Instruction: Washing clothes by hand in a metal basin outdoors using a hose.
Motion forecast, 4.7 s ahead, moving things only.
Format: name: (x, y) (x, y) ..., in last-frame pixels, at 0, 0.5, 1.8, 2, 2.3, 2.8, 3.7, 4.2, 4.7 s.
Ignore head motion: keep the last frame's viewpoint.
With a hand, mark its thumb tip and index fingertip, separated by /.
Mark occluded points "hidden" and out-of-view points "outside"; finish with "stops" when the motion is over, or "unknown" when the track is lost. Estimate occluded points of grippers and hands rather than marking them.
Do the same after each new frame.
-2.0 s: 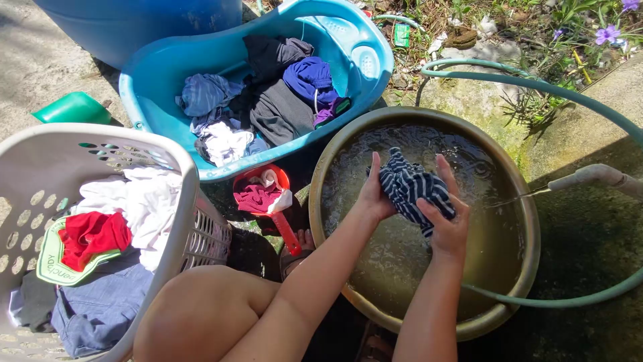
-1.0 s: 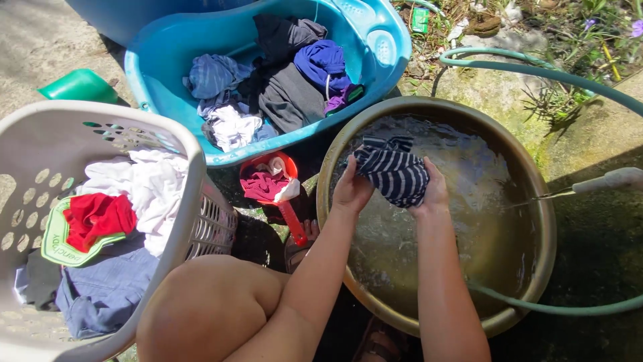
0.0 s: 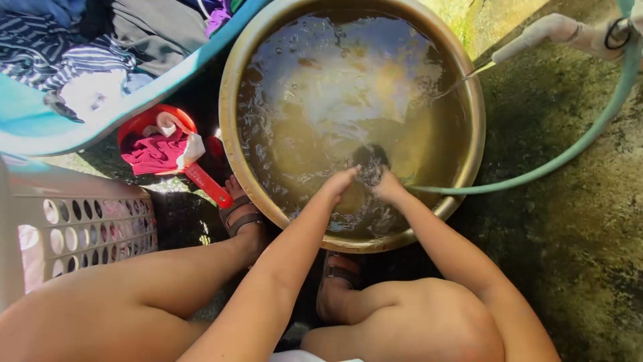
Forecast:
small black sock: (370, 164) (348, 163) (360, 151) (331, 151) (331, 154) (338, 156) (339, 191) (316, 145) hidden
left hand: (359, 166)/(364, 170) (348, 141)/(356, 155) (339, 145)/(341, 140) (318, 139)/(321, 139) (302, 142)/(309, 139) (309, 149)/(313, 140) (332, 163)/(345, 168) (333, 118)/(330, 136) (193, 114)/(152, 49)
right hand: (359, 187)/(377, 166) (353, 155)/(354, 157) (391, 136)/(371, 140) (379, 139)/(371, 136) (357, 147)/(354, 149) (360, 155)/(359, 152) (349, 175)/(349, 183) (373, 153)/(368, 148) (314, 162)/(305, 159)

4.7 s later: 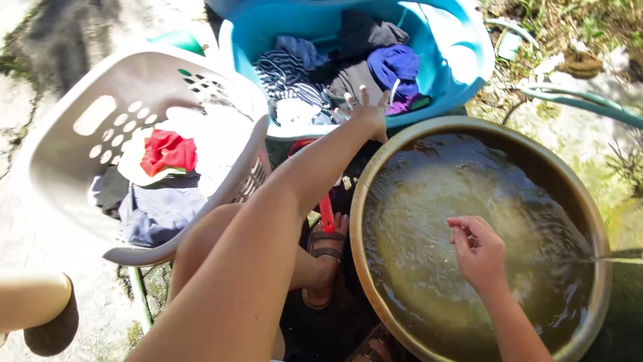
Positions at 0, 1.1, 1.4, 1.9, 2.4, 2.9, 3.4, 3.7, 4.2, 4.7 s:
red underwear with green waistband: (163, 156) (179, 56) (173, 19) outside (516, 126) (479, 165) stops
white garment: (211, 141) (225, 94) (283, 65) (323, 51) (454, 151) (483, 207) stops
bunch of black socks and white cloth: hidden hidden hidden (218, 97) (218, 97) (218, 97) (198, 93) (203, 59) (359, 109) (497, 136)
left hand: (385, 141)/(390, 91) (178, 82)/(170, 60) (207, 39)/(191, 17) (279, 5)/(282, 1) (368, 127)/(419, 85) (239, 154)/(260, 96) (225, 101)/(231, 87) (280, 70)/(276, 63) (268, 64)/(273, 61) (349, 127)/(339, 94)
right hand: (457, 227)/(451, 220) (254, 79)/(249, 66) (336, 50)/(316, 38) (407, 35)/(373, 50) (535, 144)/(540, 136) (294, 94)/(290, 79) (276, 103)/(263, 92) (235, 130)/(255, 37) (408, 97)/(421, 72) (550, 138)/(566, 112)

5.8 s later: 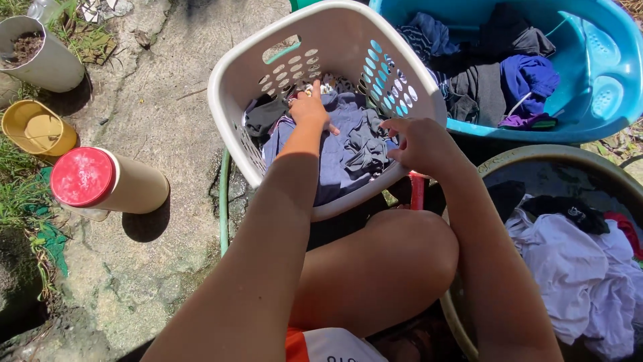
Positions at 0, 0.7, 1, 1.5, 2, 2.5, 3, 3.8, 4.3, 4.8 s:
white floral print cloth: (320, 90) (411, 95) (548, 89) (438, 155) (439, 174) stops
slate blue garment: (337, 151) (337, 151) (337, 151) (337, 151) (325, 158) (491, 146) outside (515, 235) (541, 234) (559, 241)
purple patterned garment: (280, 129) (280, 129) (280, 129) (280, 129) (318, 123) (359, 117) (430, 149) (598, 118) outside outside
dark gray garment: (263, 116) (263, 116) (263, 116) (263, 116) (263, 116) (263, 116) (263, 116) (447, 135) (495, 129) (522, 127)
orange-red underwear: hidden hidden hidden hidden hidden (334, 235) (334, 235) (334, 235) (355, 200) (376, 214)
left hand: (334, 136)/(313, 78) (325, 146)/(356, 92) (299, 160)/(326, 148) (316, 195)/(335, 179) (332, 131)/(337, 105) (333, 122)/(346, 58) (374, 156)/(400, 130) (318, 151)/(314, 117) (325, 116)/(333, 95) (308, 30)/(313, 17)
right hand: (389, 156)/(383, 125) (435, 112)/(438, 96) (577, 81)/(577, 68) (399, 170)/(405, 162) (367, 136)/(387, 67) (525, 120)/(566, 84) (630, 167)/(641, 141) (521, 192)/(529, 167) (559, 195)/(571, 178) (596, 190)/(601, 179)

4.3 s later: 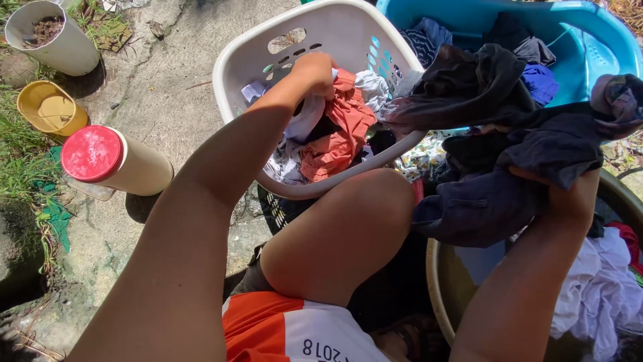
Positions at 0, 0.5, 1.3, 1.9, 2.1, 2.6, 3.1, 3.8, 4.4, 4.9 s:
slate blue garment: (507, 186) (523, 190) outside outside stops
purple patterned garment: (618, 99) outside outside outside stops
dark gray garment: (467, 88) (488, 83) outside outside stops
orange-red underwear: (337, 126) (334, 73) (502, 229) (539, 263) (562, 271) (603, 265) outside (577, 296) outside (611, 328)
navy underwear with red-striped waistband: hidden (344, 22) (556, 170) outside stops
left hand: (327, 96)/(335, 77) (312, 8)/outside unknown
right hand: (533, 162)/(544, 147) (564, 155)/(569, 146) outside (574, 353)/(627, 326) (568, 354)/(616, 332) outside outside (577, 337)/(581, 337) outside outside/(604, 337)

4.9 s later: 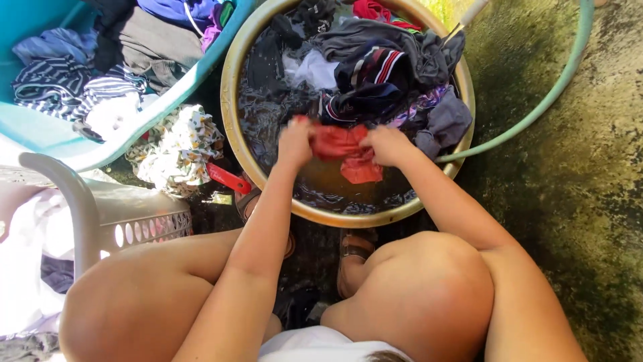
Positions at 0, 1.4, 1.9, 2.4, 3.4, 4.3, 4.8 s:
orange-red underwear: (344, 149) (350, 141) (355, 154) (350, 159) (356, 151) (338, 151) (349, 161)
left hand: (309, 141)/(314, 136) (296, 116)/(299, 103) (312, 158)/(310, 160) (298, 134)/(295, 131) (304, 135)/(307, 132) (328, 158)/(325, 134) (304, 134)/(313, 128)
right hand: (375, 159)/(363, 145) (413, 105)/(408, 97) (404, 115)/(399, 109) (400, 140)/(404, 141) (419, 141)/(405, 132) (363, 166)/(349, 126) (405, 146)/(384, 139)

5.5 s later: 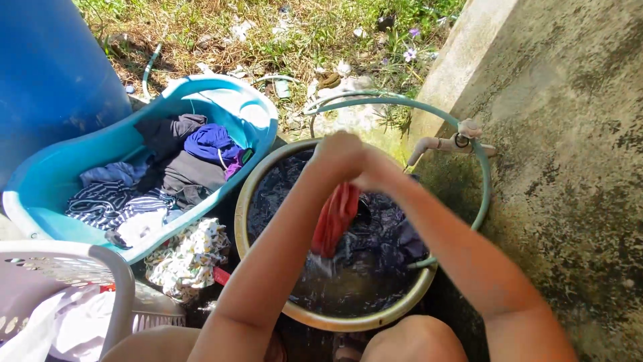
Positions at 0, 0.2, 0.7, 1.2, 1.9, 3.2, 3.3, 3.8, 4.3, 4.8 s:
slate blue garment: (407, 241) (407, 241) (407, 241) (407, 241) (407, 241) (407, 241) (407, 241) (351, 222) (354, 221) (334, 210)
orange-red underwear: (337, 216) (332, 261) (336, 184) (346, 211) (348, 198) (149, 185) stops
left hand: (354, 162)/(351, 160) (340, 248)/(336, 220) (318, 186)/(318, 177) (345, 261)/(338, 242) (347, 202)/(348, 165) (277, 224)/(280, 219) (306, 218)/(308, 213) (332, 244)/(325, 225) (319, 229)/(316, 232) (323, 222)/(331, 226)
right hand: (348, 179)/(347, 172) (344, 262)/(337, 254) (372, 190)/(371, 184) (352, 191)/(351, 188) (367, 198)/(355, 197) (268, 227)/(272, 210) (333, 222)/(338, 210) (367, 246)/(380, 231) (380, 216)/(397, 212) (338, 206)/(347, 212)

